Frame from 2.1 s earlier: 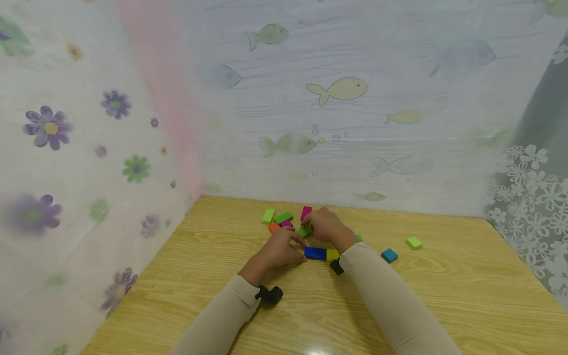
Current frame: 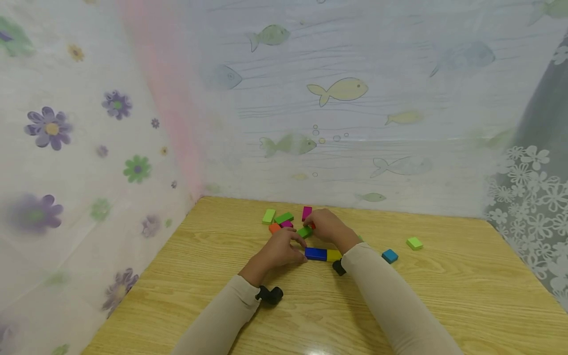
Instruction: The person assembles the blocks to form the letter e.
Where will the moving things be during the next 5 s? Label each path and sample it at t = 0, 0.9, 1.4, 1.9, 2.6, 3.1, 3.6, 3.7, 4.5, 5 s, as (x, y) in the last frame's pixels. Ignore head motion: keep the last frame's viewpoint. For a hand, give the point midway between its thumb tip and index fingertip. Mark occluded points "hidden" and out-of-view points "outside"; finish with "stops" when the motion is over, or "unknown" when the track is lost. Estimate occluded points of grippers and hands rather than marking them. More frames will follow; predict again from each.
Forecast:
left hand: (304, 254) (304, 254) (305, 254) (304, 254) (303, 252) (287, 226) (280, 232) stops
right hand: (306, 229) (324, 217) (354, 228) (358, 241) (359, 247) stops

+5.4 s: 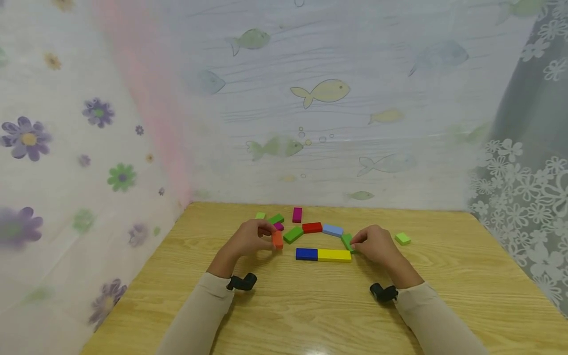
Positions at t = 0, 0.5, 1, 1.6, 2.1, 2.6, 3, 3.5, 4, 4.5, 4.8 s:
orange block: (278, 240) (282, 247) (283, 251) stops
left hand: (274, 240) (278, 246) (279, 251) (278, 250) (276, 250) (276, 249) (275, 241) (276, 224) (277, 230) (277, 234) (275, 236)

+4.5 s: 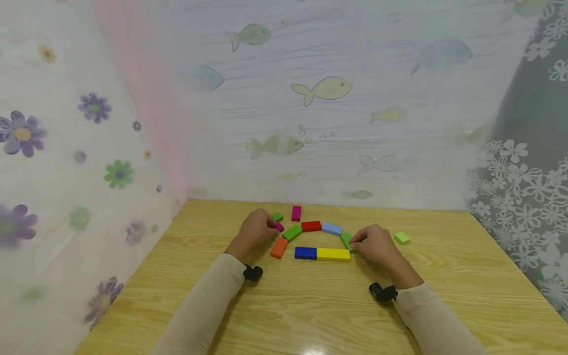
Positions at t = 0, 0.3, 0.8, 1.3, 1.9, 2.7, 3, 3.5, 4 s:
short magenta block: (279, 227) (278, 230) (278, 240) (288, 248) (299, 268) (300, 274) stops
left hand: (276, 232) (274, 235) (276, 245) (283, 251) (294, 273) (294, 278) stops
right hand: (348, 245) (348, 246) (353, 252) (354, 253) (360, 260) stops

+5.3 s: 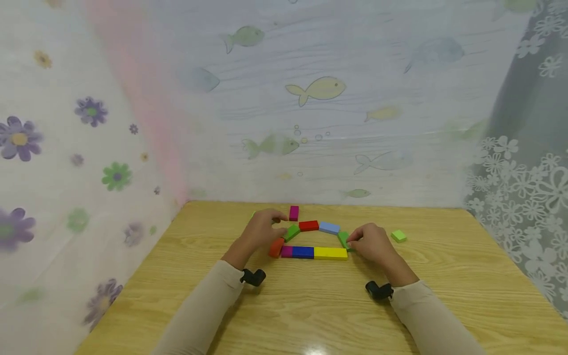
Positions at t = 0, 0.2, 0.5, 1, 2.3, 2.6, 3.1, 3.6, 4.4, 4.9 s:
long magenta block: (294, 213) (294, 213) (294, 213) (293, 213) (282, 217) (282, 217) (276, 217) (270, 229) (266, 257) (269, 268)
left hand: (286, 226) (288, 218) (290, 212) (287, 217) (279, 224) (277, 222) (273, 219) (270, 229) (264, 250) (266, 260)

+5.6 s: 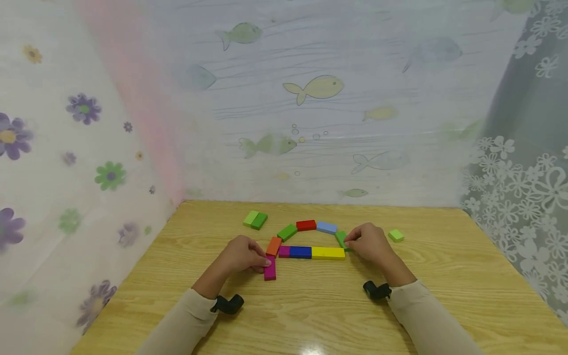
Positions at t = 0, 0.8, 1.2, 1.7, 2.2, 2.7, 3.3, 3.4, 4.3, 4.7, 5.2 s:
left hand: (266, 260) (267, 258) (267, 258) (266, 257) (260, 239) (258, 220) (260, 222) (260, 222) (258, 231) (258, 233) (258, 225)

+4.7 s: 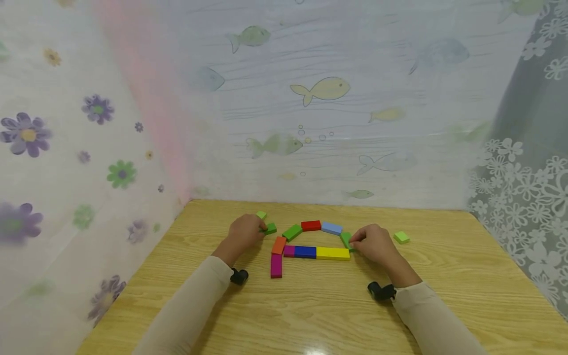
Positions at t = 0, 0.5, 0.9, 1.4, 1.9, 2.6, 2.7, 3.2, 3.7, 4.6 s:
green block: (270, 228) (269, 223) (274, 225) (283, 238) (288, 261) (289, 286) (289, 287) stops
left hand: (263, 233) (264, 225) (268, 225) (276, 239) (279, 256) (283, 275) stops

